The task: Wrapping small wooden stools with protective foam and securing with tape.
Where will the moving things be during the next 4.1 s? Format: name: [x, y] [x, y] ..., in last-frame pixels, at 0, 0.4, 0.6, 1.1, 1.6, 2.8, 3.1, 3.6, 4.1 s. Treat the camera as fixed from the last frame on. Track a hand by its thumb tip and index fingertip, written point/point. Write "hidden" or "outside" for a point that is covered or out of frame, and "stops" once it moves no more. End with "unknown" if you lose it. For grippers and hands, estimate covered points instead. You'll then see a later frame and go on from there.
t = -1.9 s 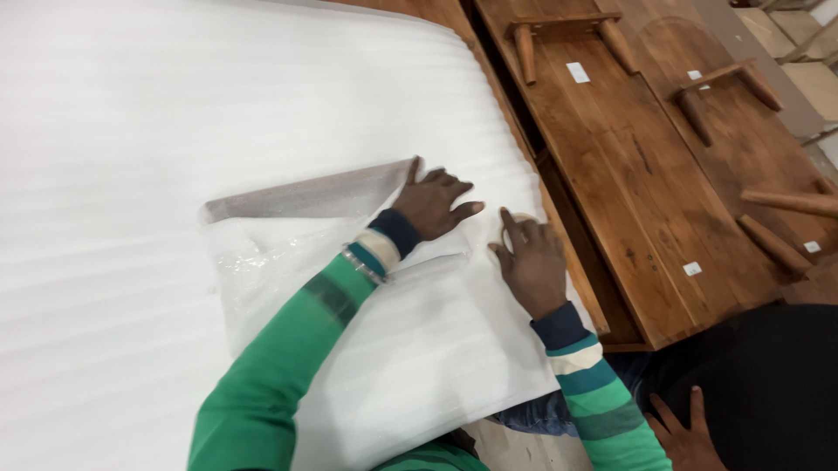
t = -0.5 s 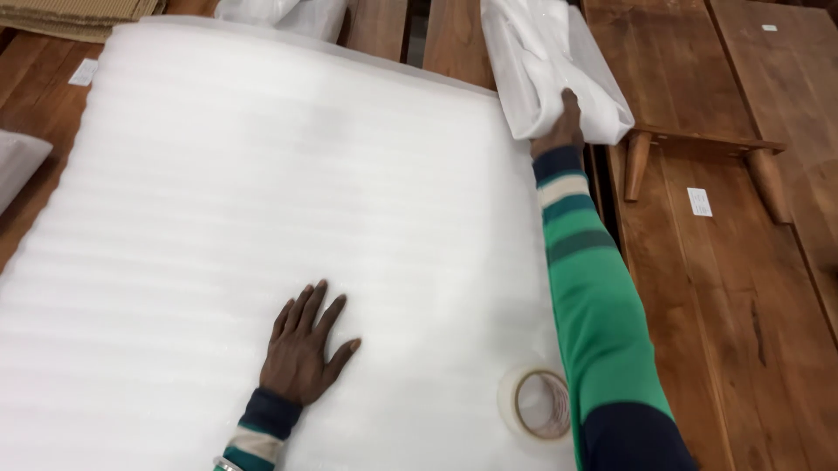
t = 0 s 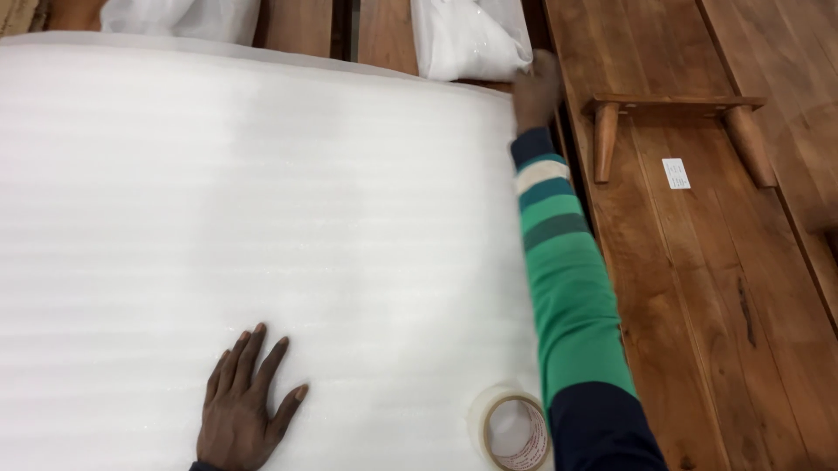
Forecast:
wooden two-legged stool frame: [676, 107] [676, 102] [699, 61] [347, 377] [335, 435] [340, 411] [340, 423] [353, 446] outside
white foam sheet: [275, 262] [275, 262] [275, 262] [275, 262] [275, 262] [275, 262] [313, 380] [309, 404] [352, 385]
left hand: [303, 382]/[280, 338] [298, 386]/[275, 340] [307, 394]/[283, 347] outside outside outside outside outside [280, 468]/[280, 461]
right hand: [516, 69]/[539, 54] [604, 134]/[629, 129] [649, 121]/[674, 100] [491, 376]/[478, 372] [421, 427]/[402, 386] [411, 417]/[414, 385] [416, 424]/[416, 390] [426, 448]/[427, 415] outside

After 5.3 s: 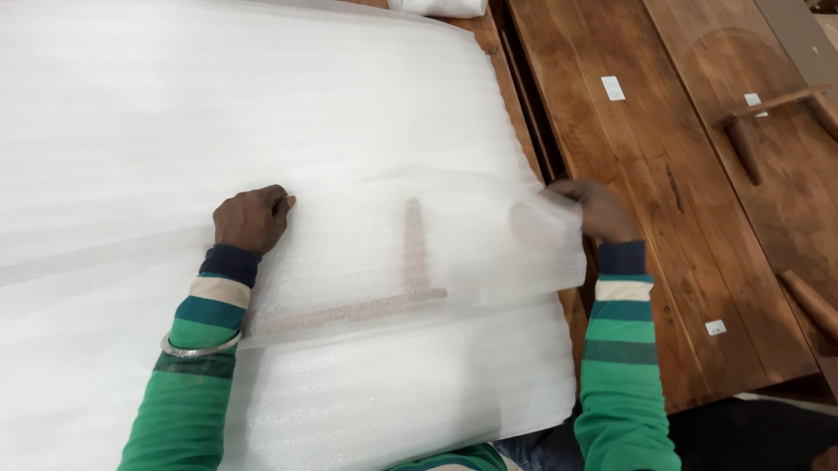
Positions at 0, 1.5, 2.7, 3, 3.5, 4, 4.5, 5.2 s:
wooden two-legged stool frame: [814, 304] [814, 304] [814, 304] [638, 245] [496, 221] [353, 170] [288, 195] [296, 188]
white foam sheet: [314, 249] [301, 219] [302, 183] [297, 182] [287, 180] [281, 213] stops
left hand: [290, 199]/[283, 201] [259, 238]/[232, 214] [242, 257]/[191, 218] [241, 253]/[191, 213] [261, 247]/[215, 206] [210, 254]/[193, 224] [171, 241]/[191, 231] [199, 238]/[196, 216]
right hand: [540, 211]/[541, 201] [377, 250]/[377, 213] [632, 336]/[660, 290] [719, 369]/[741, 417] [569, 236]/[543, 227] [310, 177]/[315, 150] [277, 200]/[271, 173] [389, 215]/[395, 159]

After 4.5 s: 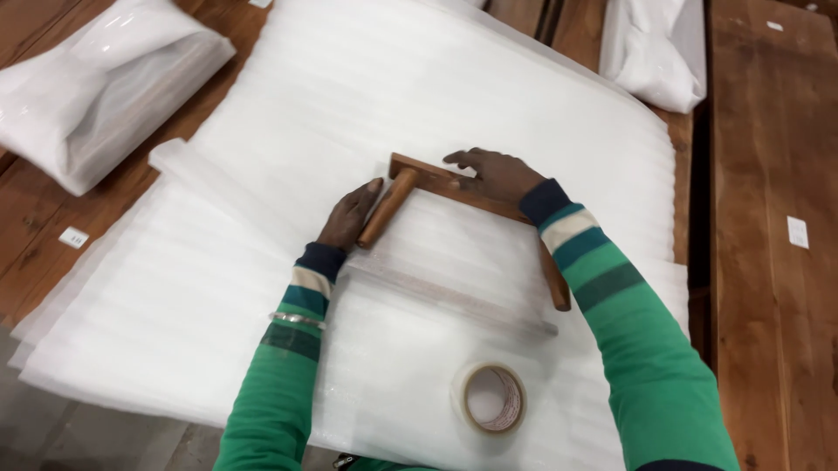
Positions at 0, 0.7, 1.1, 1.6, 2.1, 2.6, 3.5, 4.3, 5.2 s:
roll of clear tape: [490, 398] [490, 398] [490, 398] [490, 398] [490, 398] [490, 398] [490, 398] [575, 278] [556, 184]
wooden two-legged stool frame: [469, 191] [480, 187] [480, 182] [476, 180] [477, 175] [472, 176] [492, 213] stops
white foam sheet: [419, 209] [419, 209] [419, 209] [421, 190] [422, 191] [432, 191] [421, 242] [416, 246] [419, 239]
left hand: [378, 183]/[380, 184] [394, 191]/[389, 174] [395, 189]/[389, 169] [388, 186]/[381, 164] [391, 180]/[383, 160] [389, 179]/[379, 156] [429, 353]/[423, 353] [449, 377]/[443, 345] [454, 389]/[446, 337]
right hand: [461, 190]/[461, 168] [543, 246]/[567, 203] [545, 244]/[563, 198] [664, 171]/[687, 169] [674, 161]/[706, 148] [680, 174]/[684, 156] outside/[836, 429] [569, 325]/[590, 286] [465, 323]/[478, 302]

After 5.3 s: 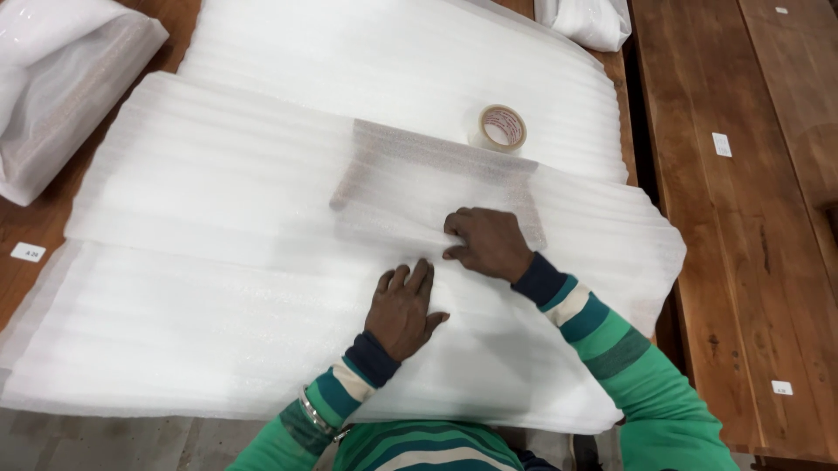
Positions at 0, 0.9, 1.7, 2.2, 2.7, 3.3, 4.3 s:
white foam sheet: [386, 203] [402, 196] [414, 188] [404, 185] [416, 180] [421, 191] [434, 191]
left hand: [445, 316]/[429, 268] [402, 250]/[411, 246] [304, 194]/[291, 208] [315, 199]/[295, 201] [315, 172]/[244, 185] [293, 149]/[229, 155] [291, 161]/[240, 174]
right hand: [447, 255]/[455, 233] [460, 248]/[466, 225] [462, 255]/[464, 224] [333, 143]/[331, 118] [323, 173]/[304, 157] [322, 190]/[306, 163] [321, 190]/[303, 173]

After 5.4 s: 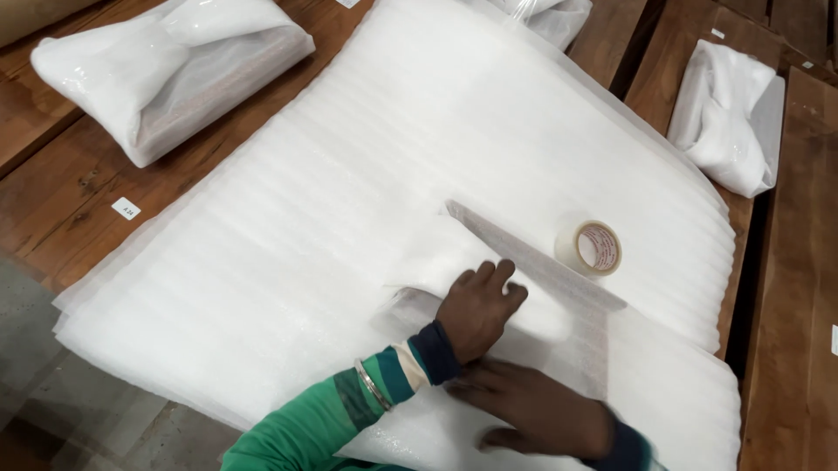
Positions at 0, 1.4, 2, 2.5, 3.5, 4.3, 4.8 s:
roll of clear tape: [591, 249] [477, 264] [497, 266] [504, 288] hidden [553, 297] [553, 297]
white foam sheet: [537, 301] [552, 321] [552, 321] [550, 327] [555, 313] [515, 296] [504, 287]
left hand: [502, 302]/[512, 292] [503, 341]/[496, 327] [436, 214]/[426, 229] [441, 247]/[433, 215] [645, 363]/[639, 307] [590, 409]/[608, 369] [610, 411]/[613, 356]
right hand: [477, 436]/[458, 387] [500, 258]/[492, 262] [506, 261]/[495, 253] [515, 283]/[505, 268] [602, 431]/[623, 383] [611, 350]/[611, 337] [630, 315]/[630, 296]

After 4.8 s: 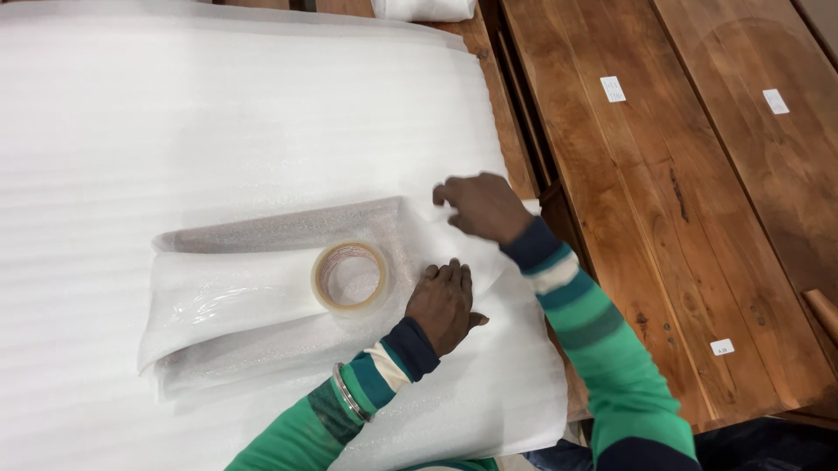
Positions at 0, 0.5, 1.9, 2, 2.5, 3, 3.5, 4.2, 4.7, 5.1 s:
roll of clear tape: [351, 277] [351, 277] [351, 277] [351, 277] [340, 263] [357, 249] [440, 231] [476, 240] [484, 244] [486, 245]
white foam sheet: [321, 288] [321, 291] [297, 286] [299, 295] [295, 288] [301, 288] [301, 272] [309, 270] [321, 266] [324, 274]
left hand: [483, 319]/[461, 267] [467, 303]/[458, 239] [458, 333]/[441, 295] [451, 334]/[438, 284] [450, 327]/[426, 285] [391, 319]/[385, 279] [364, 303]/[365, 285] [369, 297]/[365, 282] [464, 294]/[422, 235] [251, 271]/[170, 271]
right hand: [450, 224]/[441, 205] [473, 263]/[467, 248] [385, 256]/[385, 239] [369, 265]/[370, 249] [331, 314]/[290, 261] [336, 249]/[325, 241] [427, 250]/[418, 245] [447, 261]/[449, 256] [453, 262]/[461, 252] [453, 263]/[464, 258]

